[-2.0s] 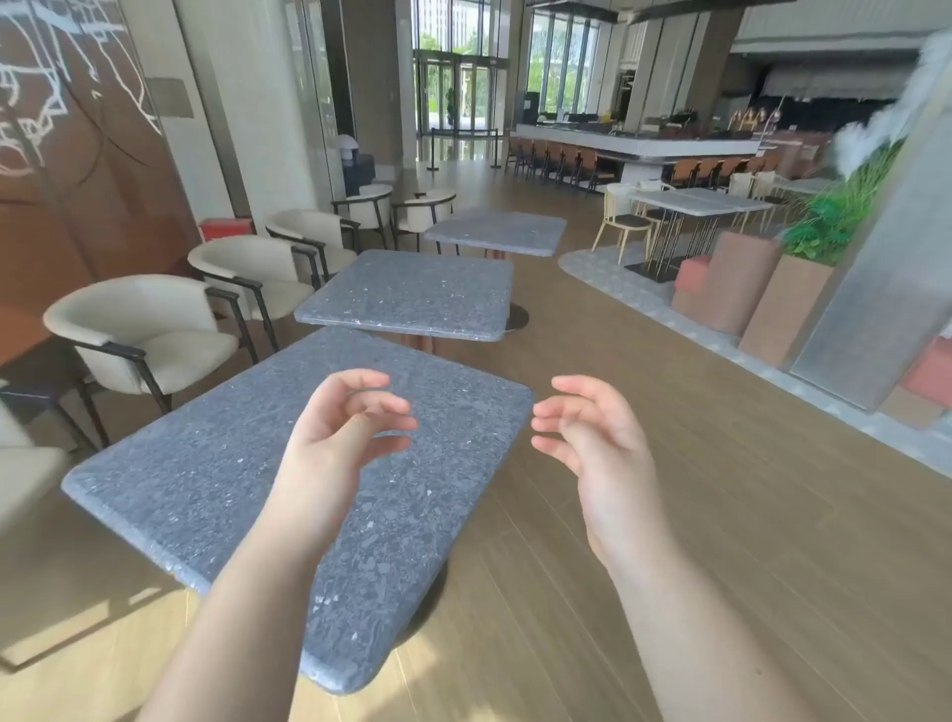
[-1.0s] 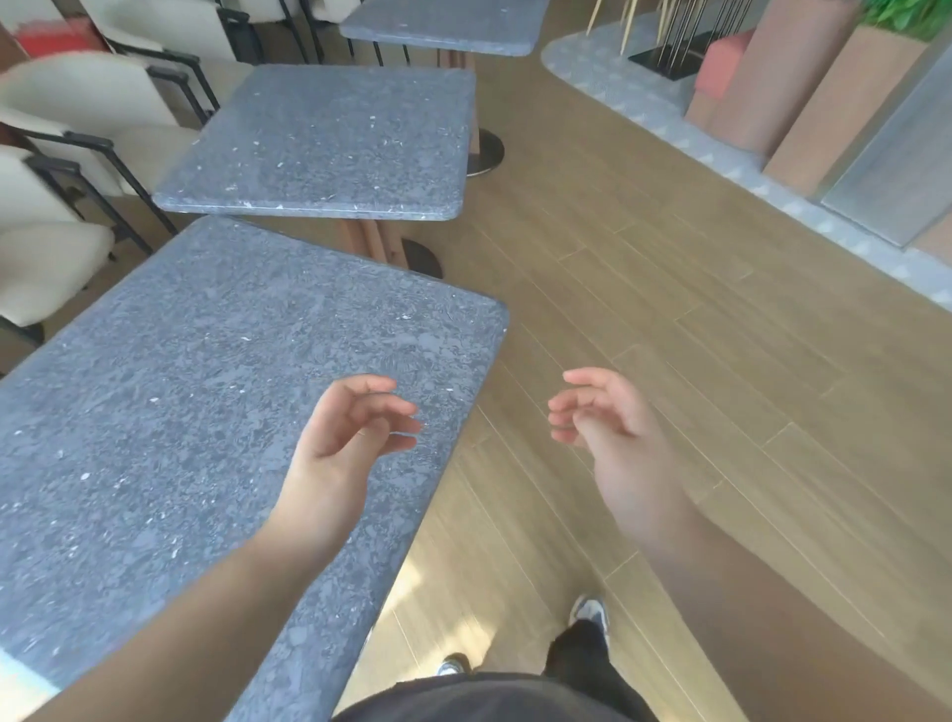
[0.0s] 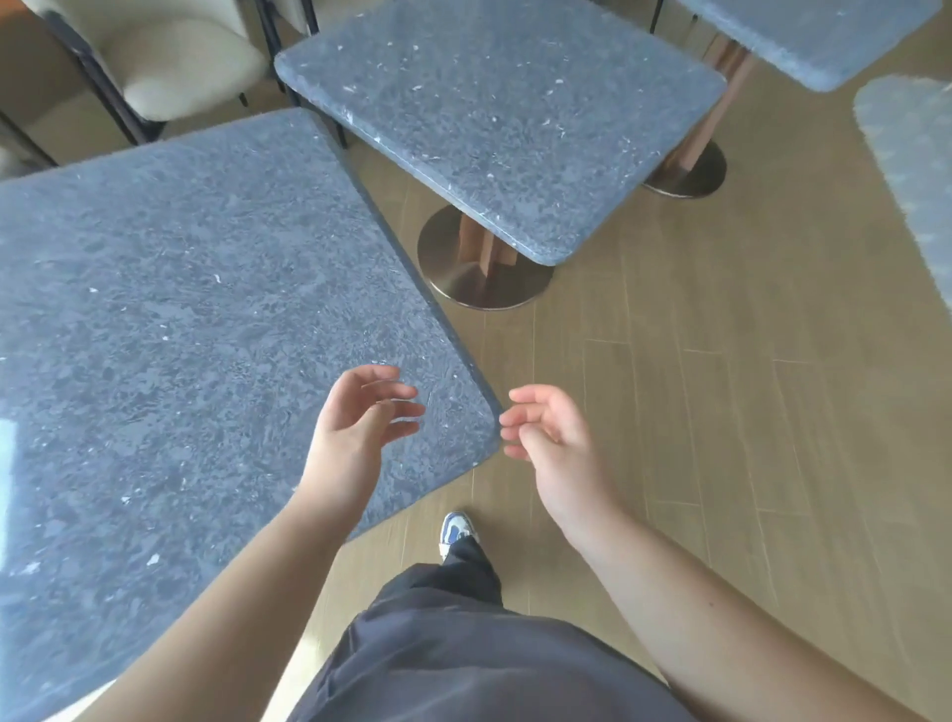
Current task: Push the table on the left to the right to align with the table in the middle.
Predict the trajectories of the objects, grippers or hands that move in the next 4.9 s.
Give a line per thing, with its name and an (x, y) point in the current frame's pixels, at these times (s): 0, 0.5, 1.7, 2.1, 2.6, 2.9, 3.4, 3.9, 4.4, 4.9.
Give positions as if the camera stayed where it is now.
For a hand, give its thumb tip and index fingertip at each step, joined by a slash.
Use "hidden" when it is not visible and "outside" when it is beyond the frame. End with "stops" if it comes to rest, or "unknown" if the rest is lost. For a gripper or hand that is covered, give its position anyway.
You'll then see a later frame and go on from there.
square gray stone-top pedestal table: (171, 350) (171, 350) (171, 350) (220, 363) (201, 375) (190, 386) (211, 370) (211, 356) (213, 360) (204, 350)
left hand: (389, 408)/(398, 377) (377, 327)/(373, 307) (477, 480)/(476, 480) (444, 443)/(439, 440) (442, 442)/(447, 437) (445, 434)/(453, 429) (489, 341)/(493, 345) (496, 338)/(501, 345) (451, 360)/(461, 369) (453, 354)/(464, 361)
right hand: (531, 433)/(511, 400) (492, 314)/(468, 293) (506, 409)/(499, 397) (470, 416)/(471, 420) (466, 421)/(466, 431) (467, 419)/(466, 425) (503, 322)/(501, 330) (503, 303)/(506, 308) (493, 320)/(489, 331) (495, 317)/(493, 339)

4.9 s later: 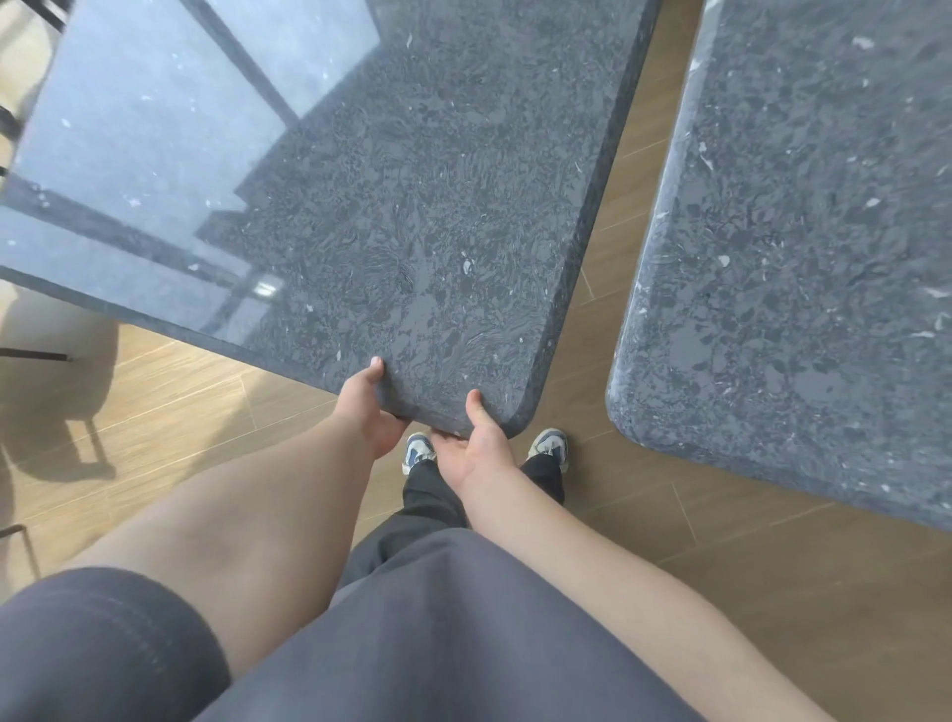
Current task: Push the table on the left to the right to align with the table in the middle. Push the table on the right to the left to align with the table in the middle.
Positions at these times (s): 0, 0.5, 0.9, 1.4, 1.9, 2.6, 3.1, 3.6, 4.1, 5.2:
square gray stone-top pedestal table: (357, 112) (348, 107) (346, 106) (357, 112) (354, 105) (433, 87) stops
left hand: (390, 357)/(405, 373) (426, 353)/(442, 366) (421, 354)/(436, 371) (435, 351)/(443, 370) (459, 349)/(473, 362) (159, 437)/(181, 426) outside outside outside outside
right hand: (463, 385)/(450, 394) (503, 376)/(496, 385) (508, 378)/(499, 389) (521, 380)/(512, 395) (552, 370)/(541, 384) (309, 421)/(316, 410) outside outside outside outside

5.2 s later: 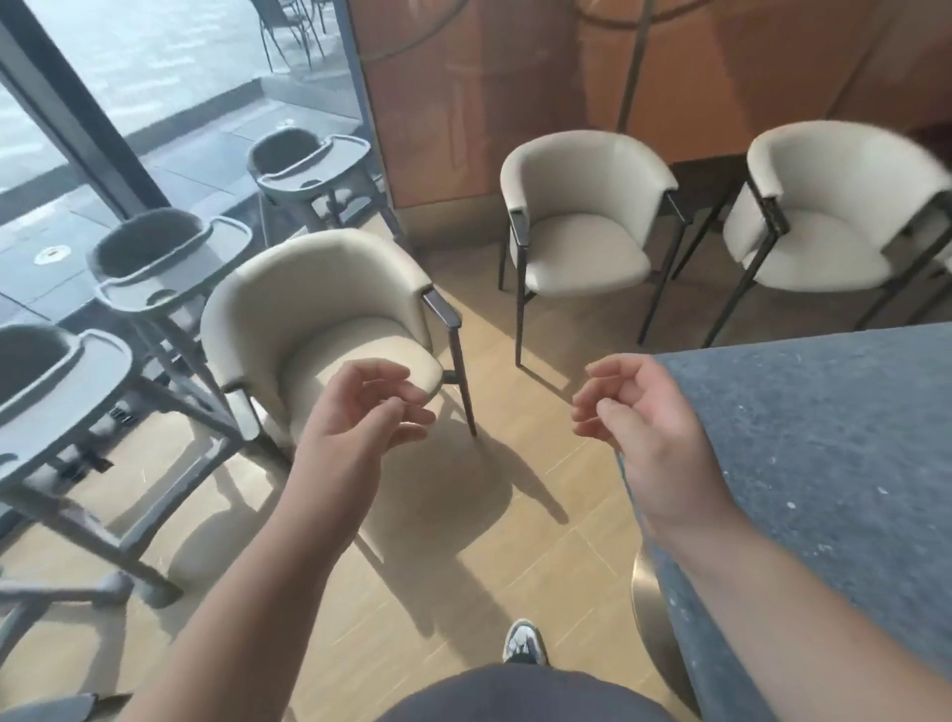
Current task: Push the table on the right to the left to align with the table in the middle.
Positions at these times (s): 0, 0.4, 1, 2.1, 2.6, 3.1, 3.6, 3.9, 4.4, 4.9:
square gray stone-top pedestal table: (848, 506) (848, 506) (848, 506) (848, 506) (848, 506) (848, 506) (848, 506) (848, 506) (908, 548) (900, 536)
left hand: (398, 410)/(409, 380) (489, 222)/(499, 204) (481, 131)/(489, 116) (735, 76)/(747, 73) (910, 96)/(929, 90) outside outside outside outside outside
right hand: (605, 406)/(589, 377) (639, 260)/(632, 231) (578, 164)/(574, 142) (800, 123)/(808, 104) (935, 149)/outside outside outside outside (948, 321)/(939, 335) (951, 341)/(940, 351)

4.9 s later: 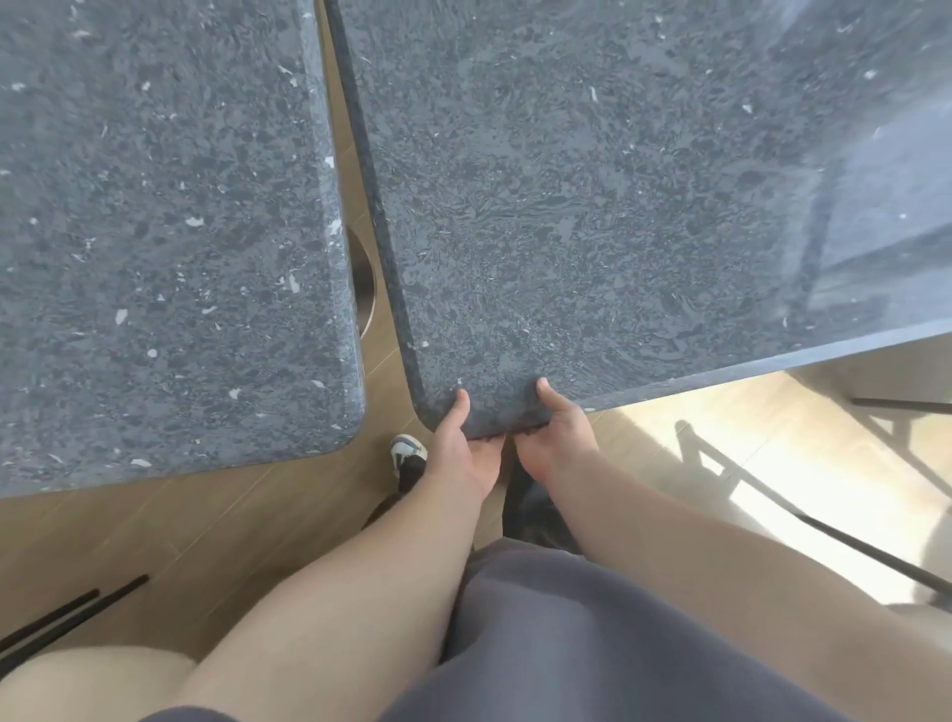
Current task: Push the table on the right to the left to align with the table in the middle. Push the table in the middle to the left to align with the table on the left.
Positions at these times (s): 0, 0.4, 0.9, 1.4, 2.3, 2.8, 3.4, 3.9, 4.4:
square gray stone-top pedestal table: (654, 127) (650, 114) (642, 114) (632, 118) (637, 122) (638, 123) (630, 89) stops
left hand: (470, 390)/(483, 389) (469, 386)/(485, 394) (458, 381)/(476, 397) (424, 366)/(441, 379) (422, 352)/(456, 376) (424, 350)/(450, 371) (435, 405)/(450, 407) (431, 452)/(452, 432) (705, 475)/(774, 446)
right hand: (529, 378)/(517, 383) (523, 379)/(514, 379) (499, 369)/(492, 372) (466, 357)/(457, 360) (518, 347)/(499, 365) (514, 340)/(500, 365) (520, 380)/(518, 391) (612, 435)/(595, 403) outside

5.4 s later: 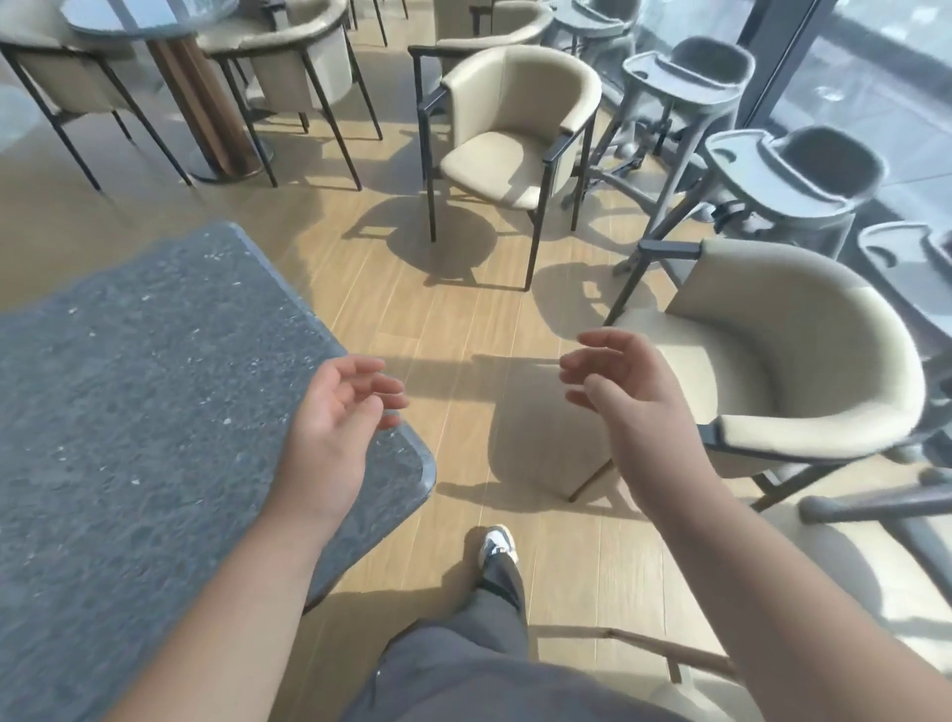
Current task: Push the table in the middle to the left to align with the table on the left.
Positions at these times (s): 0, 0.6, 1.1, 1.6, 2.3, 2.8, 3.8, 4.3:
left hand: (368, 401)/(383, 371) (345, 224)/(347, 197) (337, 119)/(336, 96) (282, 39)/(276, 20) (73, 13)/outside outside outside outside
right hand: (599, 383)/(582, 341) (497, 167)/(477, 146) (433, 74)/(414, 56) (354, 4)/outside outside outside outside outside

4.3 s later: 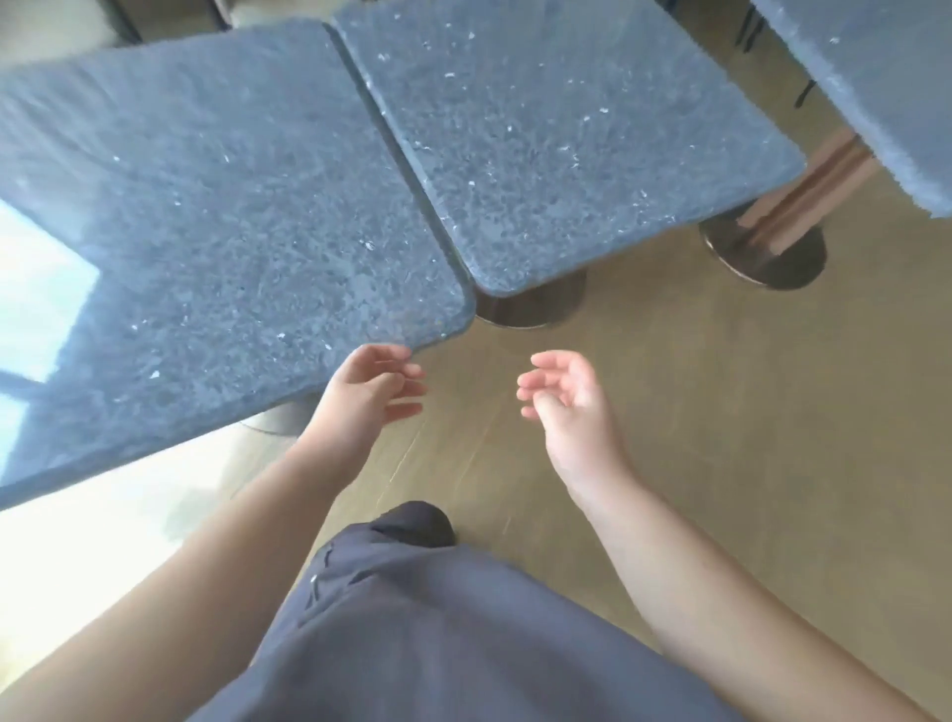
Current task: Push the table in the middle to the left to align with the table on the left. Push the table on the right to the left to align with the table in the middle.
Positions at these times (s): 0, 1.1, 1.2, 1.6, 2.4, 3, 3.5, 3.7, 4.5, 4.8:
square gray stone-top pedestal table: (193, 238) (233, 222) (226, 220) (225, 229) (202, 240) stops
left hand: (393, 388)/(407, 363) (361, 321)/(384, 329) (363, 319)/(387, 325) (366, 317)/(383, 340) (373, 317)/(393, 346) (374, 285)/(371, 275) (143, 285)/(136, 253) outside outside unknown
right hand: (543, 403)/(532, 368) (435, 300)/(434, 316) (433, 300)/(436, 323) (434, 298)/(438, 323) (444, 298)/(451, 317) (449, 202)/(434, 203) (279, 159)/(245, 145) (9, 251)/outside outside outside

